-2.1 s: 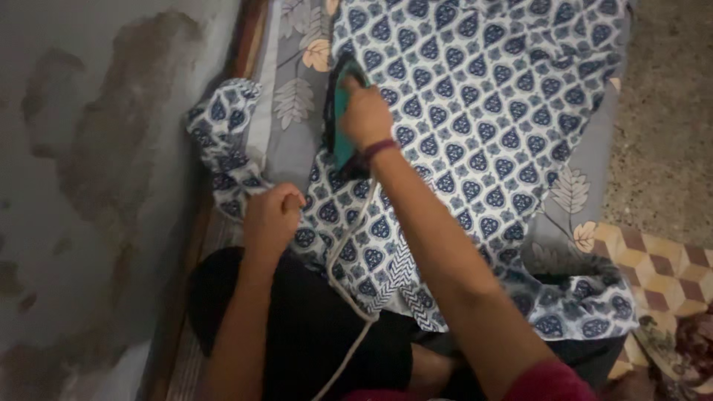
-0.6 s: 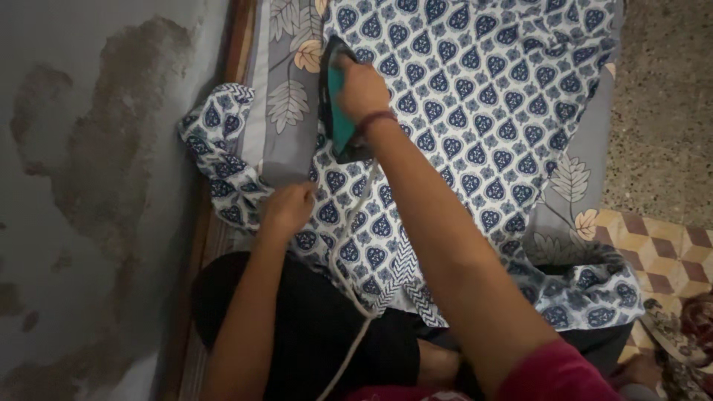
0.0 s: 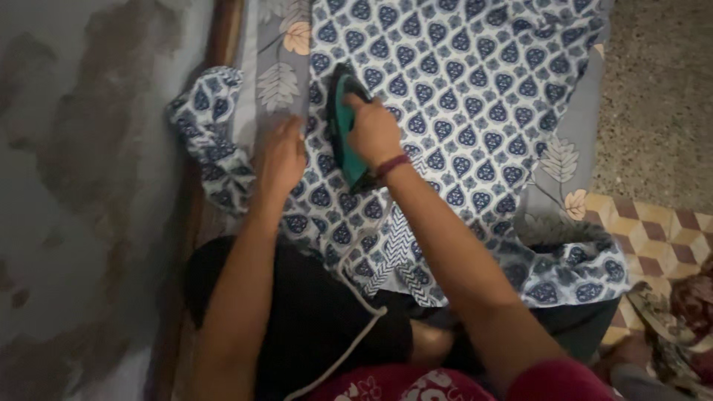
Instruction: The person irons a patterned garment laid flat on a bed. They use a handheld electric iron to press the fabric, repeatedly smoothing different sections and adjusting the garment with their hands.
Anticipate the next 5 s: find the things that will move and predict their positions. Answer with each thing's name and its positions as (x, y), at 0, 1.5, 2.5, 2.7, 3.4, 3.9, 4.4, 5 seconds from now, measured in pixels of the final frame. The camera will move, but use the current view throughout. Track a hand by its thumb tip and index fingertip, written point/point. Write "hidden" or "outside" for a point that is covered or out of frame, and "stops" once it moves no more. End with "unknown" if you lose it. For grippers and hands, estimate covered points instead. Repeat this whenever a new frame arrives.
teal and black electric iron: (352, 129) (385, 94) (413, 98) (413, 84) (428, 138) (444, 96) (465, 167) (518, 136)
left hand: (298, 138)/(298, 119) (314, 146)/(311, 122) (311, 144)/(310, 119) stops
right hand: (354, 124)/(346, 99) (390, 81)/(381, 59) (425, 83)/(416, 61) (427, 74)/(416, 50) (444, 133)/(433, 111) (457, 84)/(451, 61) (482, 170)/(474, 145) (537, 124)/(539, 102)

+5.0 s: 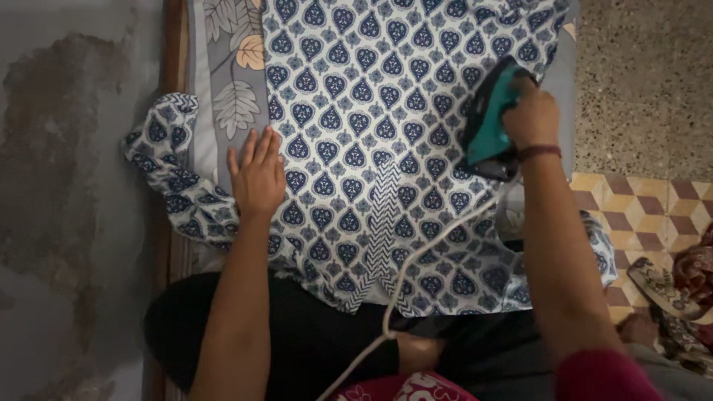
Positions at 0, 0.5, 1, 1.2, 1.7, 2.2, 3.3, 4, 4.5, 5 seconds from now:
teal and black electric iron: (496, 120) (416, 127) (216, 95) (204, 97) stops
blue and white patterned garment: (398, 123) (398, 123) (398, 123) (398, 123) (393, 120) (426, 185) (401, 155) (379, 169) (401, 148) (401, 148)
left hand: (278, 158)/(274, 133) (285, 159)/(308, 163) (178, 211)/(192, 204) (165, 215)/(126, 198) (287, 177)/(258, 151) (262, 263)/(269, 233) (325, 12)/(308, 6) unknown
right hand: (513, 107)/(513, 84) (431, 122)/(436, 92) (180, 79)/(184, 43) (238, 82)/(252, 48) (471, 191)/(480, 170) (530, 268)/(530, 263) (519, 36)/(560, 28) outside (398, 95)/(401, 75) (487, 108)/(507, 90)

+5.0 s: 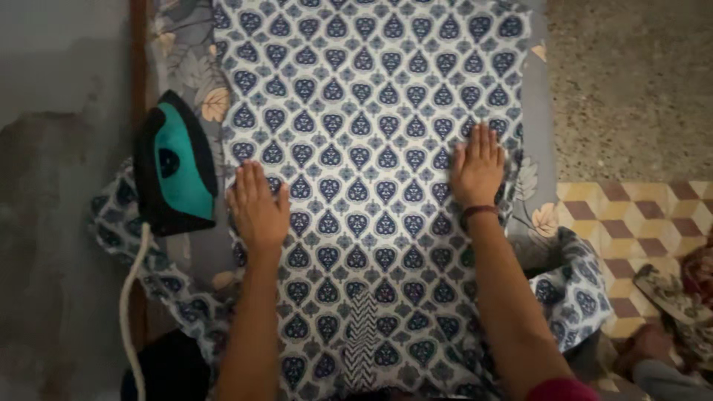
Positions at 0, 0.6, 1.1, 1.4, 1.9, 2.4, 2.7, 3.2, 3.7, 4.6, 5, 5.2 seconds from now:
teal and black electric iron: (174, 166) (174, 166) (174, 166) (187, 167) (182, 144) (332, 232) (325, 192) (304, 115) (334, 220) (342, 140) (356, 199) (362, 166)
left hand: (285, 183)/(255, 161) (298, 124)/(269, 97) (277, 158)/(291, 146) (139, 202)/(136, 175) (193, 299)/(180, 284) (312, 287)/(292, 293) (319, 277)/(311, 279) (314, 262)/(310, 274) (313, 266)/(306, 277) (312, 249)/(305, 262) stops
right hand: (456, 142)/(476, 121) (435, 103)/(441, 85) (409, 103)/(397, 80) (156, 118)/(180, 92) (145, 144)/(175, 92) (325, 251)/(303, 228) (318, 194)/(289, 168) (311, 103)/(278, 74) (331, 229)/(300, 207) (351, 135)/(318, 102) (368, 200)/(333, 174) (373, 158)/(345, 130)

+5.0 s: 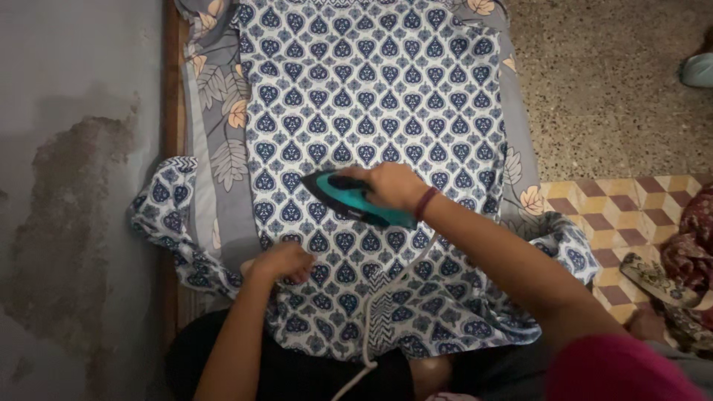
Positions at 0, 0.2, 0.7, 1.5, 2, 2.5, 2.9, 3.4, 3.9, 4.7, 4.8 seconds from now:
teal and black electric iron: (359, 197) (362, 167) (368, 130) (384, 182) (387, 126) (406, 194) (417, 172) (421, 158) (433, 180) (444, 153) (445, 170)
left hand: (315, 254)/(307, 272) (314, 255)/(308, 270) (314, 255)/(306, 273) (293, 200)/(278, 176) (291, 201)/(280, 179) (290, 202)/(278, 179) (291, 204)/(278, 182) (294, 198)/(280, 176) (332, 200)/(315, 174) (319, 204)/(302, 178) (318, 206)/(301, 180)
right hand: (370, 193)/(338, 171) (372, 158)/(347, 136) (375, 120)/(354, 94) (399, 181)/(376, 153) (396, 119)/(379, 93) (416, 188)/(394, 162) (428, 164)/(413, 141) (432, 153)/(418, 122) (445, 172)/(433, 143) (450, 145)/(441, 114) (453, 165)/(435, 134)

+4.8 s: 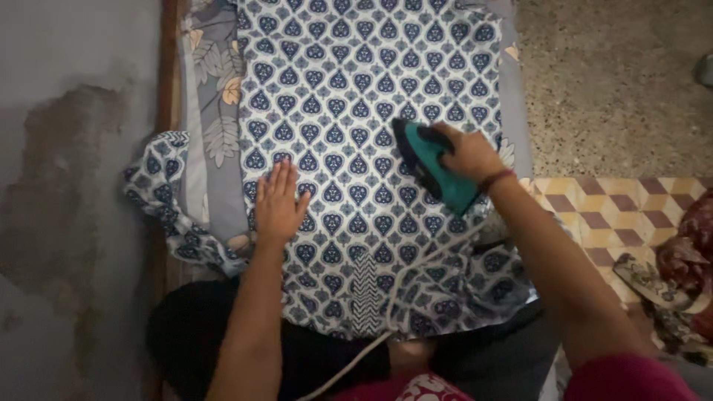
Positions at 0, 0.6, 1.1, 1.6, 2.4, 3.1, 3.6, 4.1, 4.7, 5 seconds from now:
teal and black electric iron: (437, 164) (460, 122) (455, 153) (468, 146) (471, 154) (475, 121) (365, 133) (224, 150) (195, 141) (195, 141)
blue and white patterned garment: (370, 174) (370, 174) (370, 174) (370, 174) (370, 174) (370, 174) (370, 174) (370, 174) (363, 183) (355, 159)
left hand: (307, 192)/(292, 164) (300, 196)/(281, 169) (300, 198)/(283, 172) (299, 197)/(281, 171) (299, 198)/(280, 171) (301, 193)/(282, 168) (292, 192)/(278, 176) (211, 236)/(180, 236) (268, 89)/(244, 63) (259, 61)/(241, 62)
right hand: (446, 159)/(431, 126) (473, 110)/(466, 84) (465, 146)/(457, 114) (478, 138)/(475, 107) (479, 124)/(494, 118) (487, 86)/(500, 83) (365, 105)/(361, 86) (183, 113)/(187, 110) (455, 46)/(477, 36) (457, 50)/(485, 50)

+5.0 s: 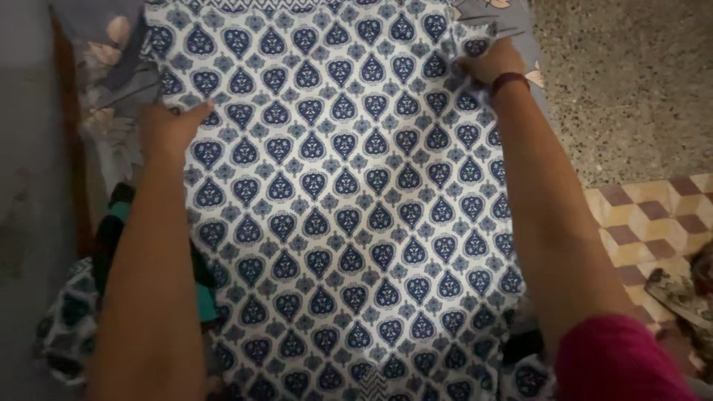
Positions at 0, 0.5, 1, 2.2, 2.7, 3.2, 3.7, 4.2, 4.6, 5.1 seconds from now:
teal and black electric iron: (156, 262) (156, 262) (156, 262) (156, 262) (156, 262) (156, 262) (156, 262) (133, 302) (111, 344) (264, 270)
blue and white patterned garment: (351, 239) (341, 239) (344, 255) (345, 255) (349, 250) (359, 276) (359, 276) (359, 276) (359, 276) (361, 250)
left hand: (207, 109)/(182, 108) (153, 70)/(159, 68) (147, 75)/(143, 73) (489, 309)/(489, 295) (505, 313)/(500, 301) (371, 242)/(359, 214) (301, 226)/(275, 191) outside (140, 395)/(111, 379) (224, 238)/(206, 233)
right hand: (462, 60)/(495, 55) (495, 15)/(498, 20) unknown

